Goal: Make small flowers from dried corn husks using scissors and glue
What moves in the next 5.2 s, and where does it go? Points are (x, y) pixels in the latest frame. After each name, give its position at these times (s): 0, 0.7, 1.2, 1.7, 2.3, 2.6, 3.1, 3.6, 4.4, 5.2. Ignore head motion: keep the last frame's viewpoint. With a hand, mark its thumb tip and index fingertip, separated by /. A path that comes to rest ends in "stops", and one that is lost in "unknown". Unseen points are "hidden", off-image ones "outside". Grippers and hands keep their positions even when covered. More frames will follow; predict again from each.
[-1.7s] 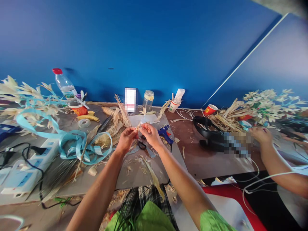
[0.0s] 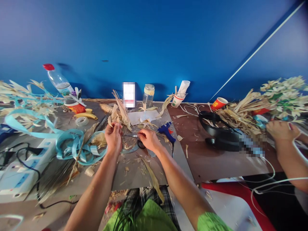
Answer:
small corn husk flower: (114, 120) (114, 121) (114, 121) (131, 126) (133, 127) (133, 128) (135, 128) (137, 129) (132, 124) (138, 130)
thin wooden stick: hidden hidden (148, 127) (142, 126) (141, 129) (141, 127) (141, 128) (143, 130) (152, 121) (146, 131)
left hand: (119, 123)/(118, 125) (121, 123)/(120, 126) (123, 125)/(122, 127) (134, 128)/(133, 131) (137, 131)/(136, 134) (139, 131)/(139, 133) (139, 130)/(139, 135) (140, 132)/(139, 136) (133, 127)/(131, 132) (140, 134)/(138, 137)
right hand: (139, 135)/(137, 136) (150, 131)/(149, 133) (153, 132)/(149, 131) (142, 129)/(139, 128) (138, 130)/(139, 134) (141, 129)/(142, 136) (139, 130)/(140, 134) (140, 128)/(142, 139) (156, 117)/(155, 130) (143, 128)/(149, 140)

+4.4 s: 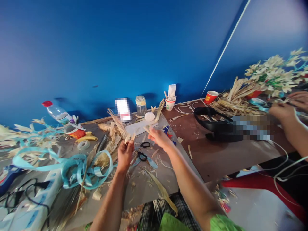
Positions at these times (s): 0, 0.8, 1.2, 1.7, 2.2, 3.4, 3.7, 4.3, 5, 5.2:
small corn husk flower: (129, 138) (136, 143) (130, 139) (133, 140) (124, 139) (133, 139) (133, 138) (136, 139) (138, 141) (138, 141)
thin wooden stick: (148, 130) (144, 142) (152, 130) (154, 149) (162, 134) (145, 135) (145, 134) (142, 136) stops
left hand: (130, 140)/(130, 145) (139, 146)/(137, 149) (131, 141)/(130, 146) (137, 143)/(134, 148) (130, 142)/(129, 146) (134, 141)/(136, 139) (136, 143)/(136, 137) (137, 143)/(135, 143) (141, 145)/(139, 144) (141, 146)/(140, 144)
right hand: (151, 126)/(152, 138) (140, 140)/(148, 150) (154, 125)/(153, 138) (136, 139)/(141, 149) (156, 125)/(159, 138) (143, 135)/(143, 138) (142, 135)/(143, 139) (141, 137)/(141, 140) (141, 137)/(142, 141) (141, 139)/(141, 143)

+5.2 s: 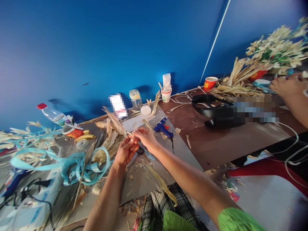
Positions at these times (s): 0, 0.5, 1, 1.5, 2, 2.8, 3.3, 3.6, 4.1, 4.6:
small corn husk flower: (131, 135) (131, 134) (129, 135) (122, 134) (117, 134) (122, 133) (122, 135) stops
blue hot glue gun: (163, 127) (163, 127) (163, 127) (163, 127) (163, 127) (155, 128) (160, 128) (164, 120) (149, 125) (141, 139)
thin wooden stick: (137, 132) (136, 131) (134, 133) (137, 132) (138, 131) (152, 141) (152, 141) (152, 141) (152, 141) hidden
left hand: (135, 139)/(134, 138) (133, 139)/(132, 138) (132, 138)/(130, 138) (125, 137)/(122, 137) (120, 136)/(117, 137) (123, 137)/(121, 138) stops
right hand: (134, 132)/(135, 137) (132, 133)/(135, 137) (130, 136)/(132, 137) (138, 136)/(134, 137) (138, 133)/(138, 132) (152, 125)/(153, 122) (162, 137)/(164, 130) (165, 126)/(166, 123) (144, 131)/(144, 127) (138, 145)/(138, 145)

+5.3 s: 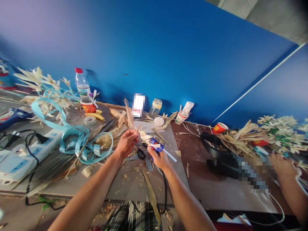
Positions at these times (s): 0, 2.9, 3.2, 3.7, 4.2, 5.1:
blue hot glue gun: (154, 144) (157, 144) (160, 143) (166, 141) (172, 143) (172, 143)
right hand: (149, 148)/(147, 151) (151, 146)/(152, 153) (156, 144)/(152, 145) (163, 145)/(169, 144) (157, 137)/(154, 136) (144, 139)/(139, 136)

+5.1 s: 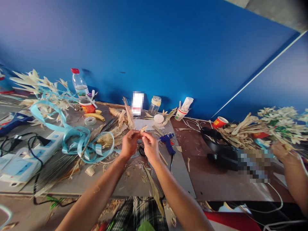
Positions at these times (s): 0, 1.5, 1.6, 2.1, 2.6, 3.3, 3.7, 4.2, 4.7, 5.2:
small corn husk flower: (142, 130) (143, 133) (144, 133) (144, 133) (146, 135) (146, 139) (147, 139) (149, 136) stops
left hand: (141, 134)/(141, 134) (142, 134)/(141, 134) (142, 134)/(141, 134) (143, 135)/(143, 135) (144, 135)/(147, 138) (148, 141)/(147, 144) (149, 140)/(148, 144) (148, 140)/(147, 136) (145, 139)/(145, 140) (147, 139)/(147, 136)
right hand: (144, 137)/(140, 134) (148, 132)/(146, 136) (148, 132)/(147, 136) (148, 132)/(147, 134) (149, 133)/(148, 135) (150, 135)/(148, 139) (150, 135)/(150, 139) stops

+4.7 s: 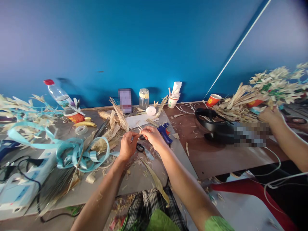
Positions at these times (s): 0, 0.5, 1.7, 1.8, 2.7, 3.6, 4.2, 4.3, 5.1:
small corn husk flower: (139, 133) (140, 131) (139, 128) (140, 128) (126, 127) (125, 125) (125, 126) (126, 125) (123, 128)
narrow corn husk strip: (152, 123) (152, 123) (152, 123) (152, 123) (152, 123) (152, 123) (149, 120) (149, 120) (147, 106)
left hand: (138, 136)/(138, 136) (140, 136)/(140, 132) (141, 136)/(141, 133) (141, 135)/(143, 133) (127, 129)/(129, 130) (127, 129)/(129, 131) (127, 130)/(130, 131) (127, 130)/(131, 131) (127, 131)/(127, 131)
right hand: (141, 130)/(142, 133) (142, 130)/(143, 133) (138, 132)/(138, 133) (139, 131)/(138, 133) (142, 128)/(142, 130) (155, 121)/(154, 121) (149, 119)/(149, 118) (148, 121)/(147, 117) (153, 109)/(153, 108)

